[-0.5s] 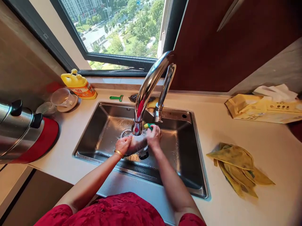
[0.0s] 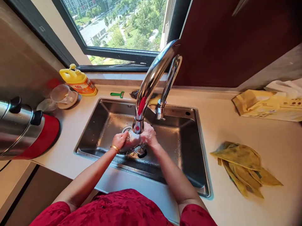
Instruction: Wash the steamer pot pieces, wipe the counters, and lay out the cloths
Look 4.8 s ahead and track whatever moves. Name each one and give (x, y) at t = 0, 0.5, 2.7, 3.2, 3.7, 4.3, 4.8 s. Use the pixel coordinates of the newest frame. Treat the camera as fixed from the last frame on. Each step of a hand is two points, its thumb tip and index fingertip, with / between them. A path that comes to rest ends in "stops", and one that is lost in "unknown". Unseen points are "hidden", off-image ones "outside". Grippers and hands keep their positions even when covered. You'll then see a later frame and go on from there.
steel steamer lid: (133, 142) (127, 137) (134, 146) (134, 148) (132, 142) (136, 137) (132, 140)
yellow-green sponge: hidden hidden (147, 125) (148, 129) (149, 132) (156, 138) (159, 118)
left hand: (127, 132)/(123, 141) (119, 130)/(117, 138) (120, 134)/(117, 143) (126, 129)/(124, 135) (116, 132)/(116, 128) (131, 136)/(127, 140) (119, 130)/(117, 139)

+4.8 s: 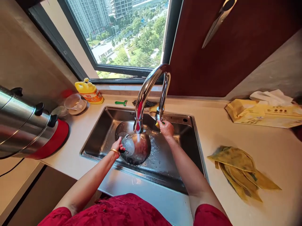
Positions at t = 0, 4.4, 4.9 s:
steel steamer lid: (133, 143) outside outside
left hand: (122, 134)/(119, 143) (66, 136)/(73, 133) (63, 151)/(71, 146)

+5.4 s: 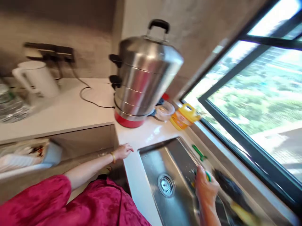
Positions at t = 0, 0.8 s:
left hand: (131, 151)/(135, 153) (146, 165)/(146, 166)

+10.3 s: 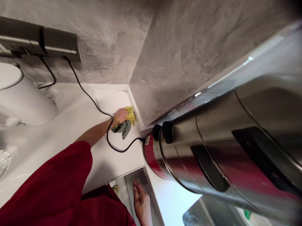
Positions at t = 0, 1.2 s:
yellow and grey-green cloth: (125, 121) (121, 152)
black steamer power cord: (110, 117) (122, 105)
left hand: (127, 120)/(129, 116) (134, 164)/(137, 154)
right hand: (135, 185)/(132, 182) (133, 121)/(131, 118)

